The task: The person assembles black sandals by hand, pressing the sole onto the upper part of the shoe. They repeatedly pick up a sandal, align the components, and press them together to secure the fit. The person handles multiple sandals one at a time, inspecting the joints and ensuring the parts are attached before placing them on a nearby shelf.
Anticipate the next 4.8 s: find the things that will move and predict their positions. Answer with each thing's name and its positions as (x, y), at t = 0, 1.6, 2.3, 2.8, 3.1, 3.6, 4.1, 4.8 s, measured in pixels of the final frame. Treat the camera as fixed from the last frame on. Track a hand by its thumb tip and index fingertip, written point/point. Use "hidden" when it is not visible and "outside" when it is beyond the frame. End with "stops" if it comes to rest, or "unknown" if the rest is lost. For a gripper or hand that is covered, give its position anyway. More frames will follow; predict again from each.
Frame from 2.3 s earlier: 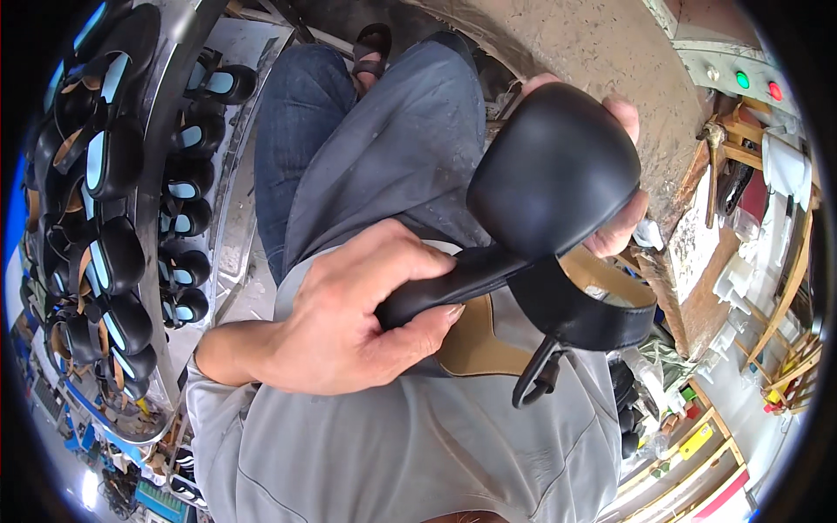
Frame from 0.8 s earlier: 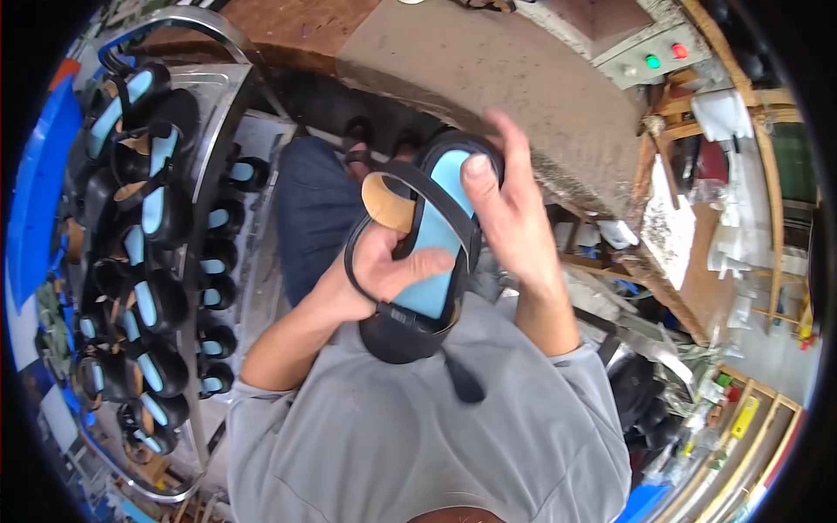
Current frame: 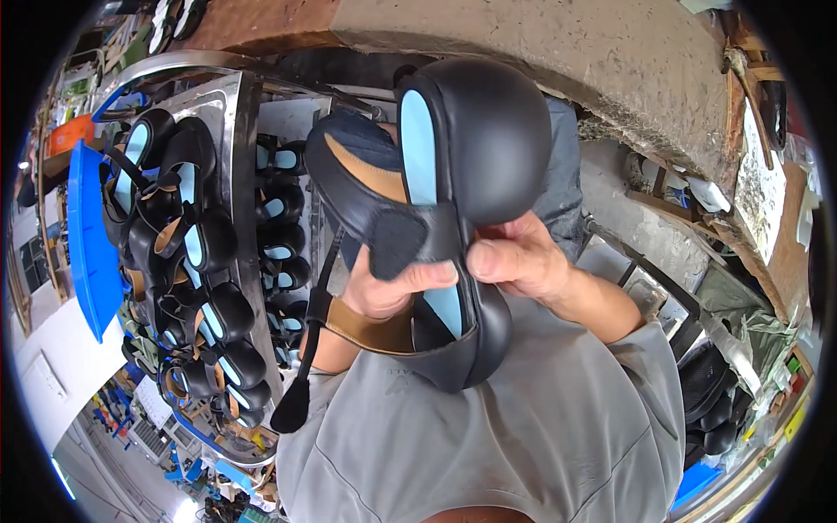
black platform sandal with blue insole: (445, 222) (427, 260) (447, 229) (442, 226) (454, 230) (485, 263) (556, 244) (526, 244)
left hand: (445, 270)/(461, 231) (361, 158)/(368, 103) (454, 255)/(406, 84) (440, 252)/(393, 89) (450, 218)/(411, 79) (477, 245)/(430, 103) (489, 162)/(549, 107) (496, 170)/(553, 125)
right hand: (467, 250)/(428, 215) (502, 238)/(484, 246) (481, 237)/(437, 205) (463, 295)/(431, 229) (502, 227)/(453, 172) (519, 195)/(468, 176) (601, 151)/(586, 78) (536, 223)/(537, 91)

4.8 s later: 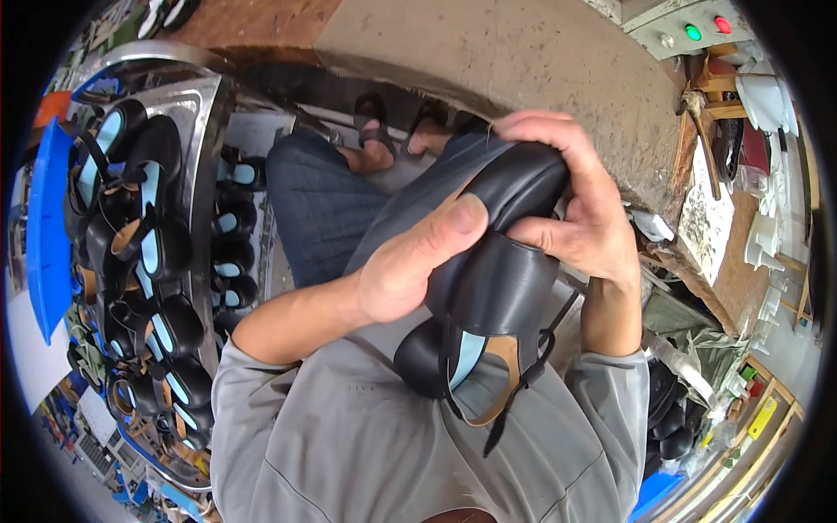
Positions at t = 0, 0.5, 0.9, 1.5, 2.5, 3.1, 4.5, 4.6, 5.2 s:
black platform sandal with blue insole: (487, 268) (475, 269) (467, 271) (412, 95) (521, 92) (474, 80) hidden hidden hidden
left hand: (470, 201)/(516, 163) (471, 299)/(457, 201) (439, 301)/(448, 260) (319, 155)/(378, 97) (489, 148)/(507, 117) (469, 143)/(425, 96) unknown
right hand: (495, 250)/(507, 132) (497, 209)/(504, 125) (510, 174)/(503, 121) (446, 287)/(540, 157) (466, 223)/(569, 159) (465, 184)/(511, 122) (538, 110)/(546, 102) (530, 110)/(541, 100) (713, 287)/(716, 288)

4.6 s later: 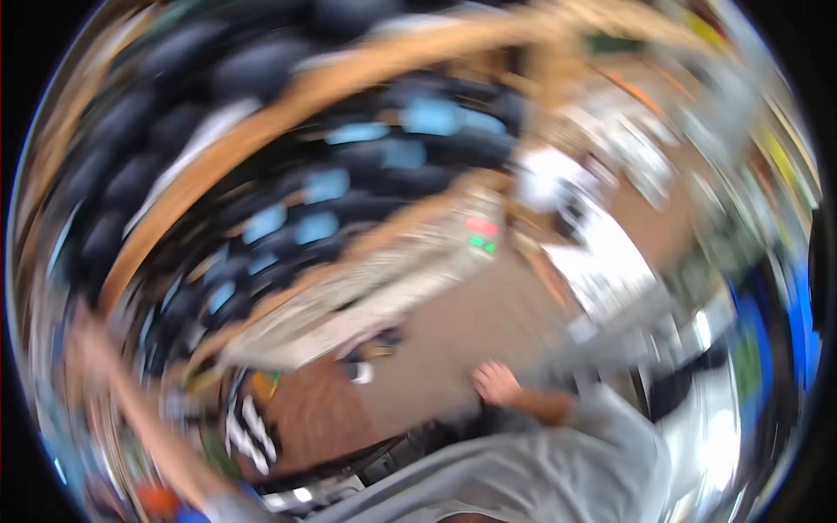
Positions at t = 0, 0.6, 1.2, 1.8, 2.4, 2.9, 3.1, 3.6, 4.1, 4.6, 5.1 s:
stacked pair of black soles: (701, 335) (701, 335) (706, 333) (758, 347) (531, 300) (557, 288) (550, 289) (558, 278) stops
stacked pair of black soles: (718, 366) (718, 366) (706, 365) (749, 403) (570, 313) (596, 278) (586, 277) hidden hidden hidden hidden
pair of sandal uppers with white undersides: (251, 431) (251, 431) (251, 431) (251, 431) (251, 431) (251, 431) (251, 431) (251, 431) (281, 418) (351, 391) (334, 403)
left hand: (102, 308)/(84, 317) (575, 387)/(577, 376) (711, 319)/(698, 323) (756, 352)/(748, 350) (540, 309)/(546, 307) (562, 292)/(561, 295) (560, 314)/(555, 322) (278, 420)/(274, 430) (272, 416)/(280, 419) (247, 388)/(252, 396) (235, 368)/(237, 378)
right hand: (480, 382)/(478, 374) (602, 368)/(607, 361) (725, 364)/(711, 357) (756, 403)/(760, 391) (576, 293)/(566, 297) (584, 258)/(588, 253) (588, 269)/(600, 254) (450, 409)/(444, 401) (294, 415)/(303, 408) (376, 390)/(376, 376) (377, 414)/(375, 384)

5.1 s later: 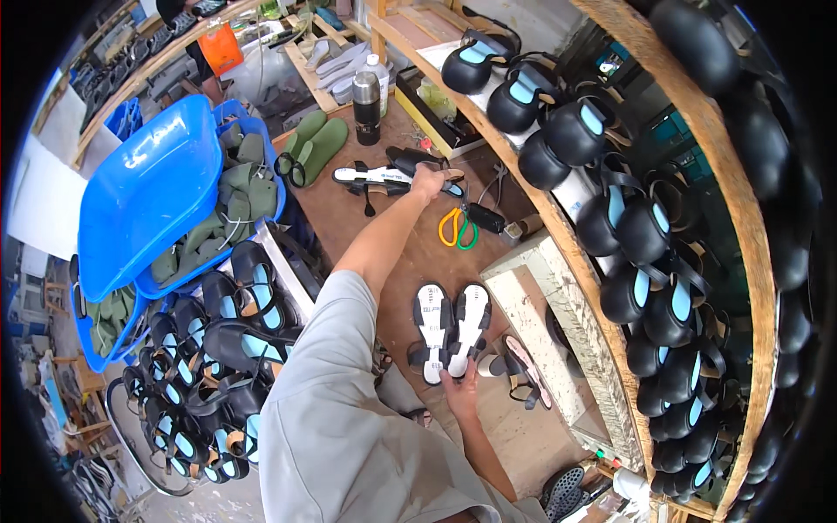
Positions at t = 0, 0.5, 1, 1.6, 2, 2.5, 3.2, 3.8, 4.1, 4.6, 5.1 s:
black sandal upper with blue insole: (426, 173) (424, 176) (411, 336) (485, 462) (529, 493) (567, 480) (525, 376) stops
black sandal upper with blue insole: (526, 373) (526, 373) (526, 373) (526, 373) (526, 373) (542, 388) (421, 447) stops
black platform sole: (562, 343) (562, 343) (562, 343) (562, 343) (562, 343) (562, 343) (562, 343) (569, 331) (547, 384) (481, 433) (481, 433)
left hand: (449, 169)/(428, 166) (425, 157)/(417, 157) (441, 349)/(434, 343) (440, 463)/(447, 452) (489, 324)/(497, 319) (537, 357)/(539, 349) (434, 431)/(442, 426) (429, 426)/(437, 424) (427, 425)/(436, 421) (426, 420)/(436, 416) (430, 426)/(439, 422)
right hand: (441, 374)/(469, 360) (450, 439)/(459, 431) (488, 376)/(486, 348) (474, 472)/(474, 460) (508, 494)/(515, 486) (549, 485)/(550, 481) (549, 386)/(555, 374) (567, 350)/(593, 336) (545, 408)/(572, 393) (546, 474)/(562, 475) (554, 485)/(562, 483)

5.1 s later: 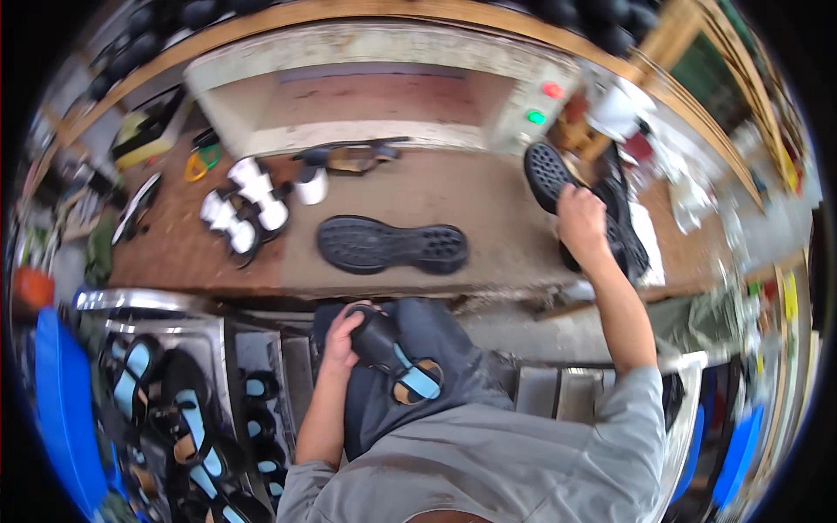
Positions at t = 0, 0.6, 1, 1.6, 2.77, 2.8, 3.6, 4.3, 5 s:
stacked pair of black soles: (556, 186) (373, 97) (361, 103) (361, 103) hidden hidden hidden hidden hidden
black sandal upper with blue insole: (392, 356) (387, 351) (369, 348) (451, 356) (437, 375) (437, 375) (451, 373) (468, 369) (436, 401)
black platform sole: (392, 246) (392, 246) (392, 246) (401, 233) (393, 338) (393, 338) (408, 345) (424, 348) (393, 371)
left hand: (359, 315)/(368, 304) (353, 323)/(364, 308) (305, 305)/(324, 287) (346, 233)/(321, 236) (393, 353)/(379, 293) (394, 352)/(379, 294) (404, 347)/(386, 291) (412, 340)/(394, 290) (403, 344)/(385, 315)
right hand: (564, 207)/(568, 195) (375, 100)/(369, 86) (423, 236)/(417, 222) (465, 355)/(430, 367) (454, 367)/(442, 365) (453, 368)/(442, 365) (453, 370)/(444, 362) (456, 372)/(449, 358) (462, 386)/(443, 365)

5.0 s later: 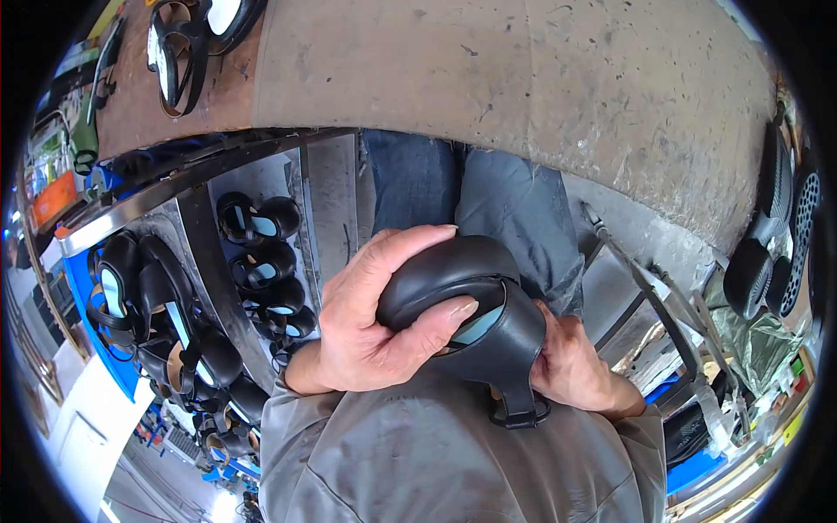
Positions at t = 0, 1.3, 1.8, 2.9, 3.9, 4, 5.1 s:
black sandal upper with blue insole: (490, 340) (550, 307) (532, 318) (524, 389) (506, 375) (507, 374) (518, 380)
black platform sole: (445, 271) (507, 226) (494, 237) (456, 273) (451, 349) (452, 348) (465, 341)
left hand: (464, 307)/(445, 231) (504, 332)/(468, 248) (491, 323)/(453, 231) (369, 274)/(473, 217) (428, 407)/(469, 263) (430, 410)/(471, 263) (499, 426)/(457, 288)
right hand: (533, 339)/(523, 298) (551, 323)/(548, 294) (542, 329)/(531, 302) (496, 381)/(494, 340) (495, 380)/(532, 350) (496, 382)/(534, 351) (500, 394)/(542, 340)

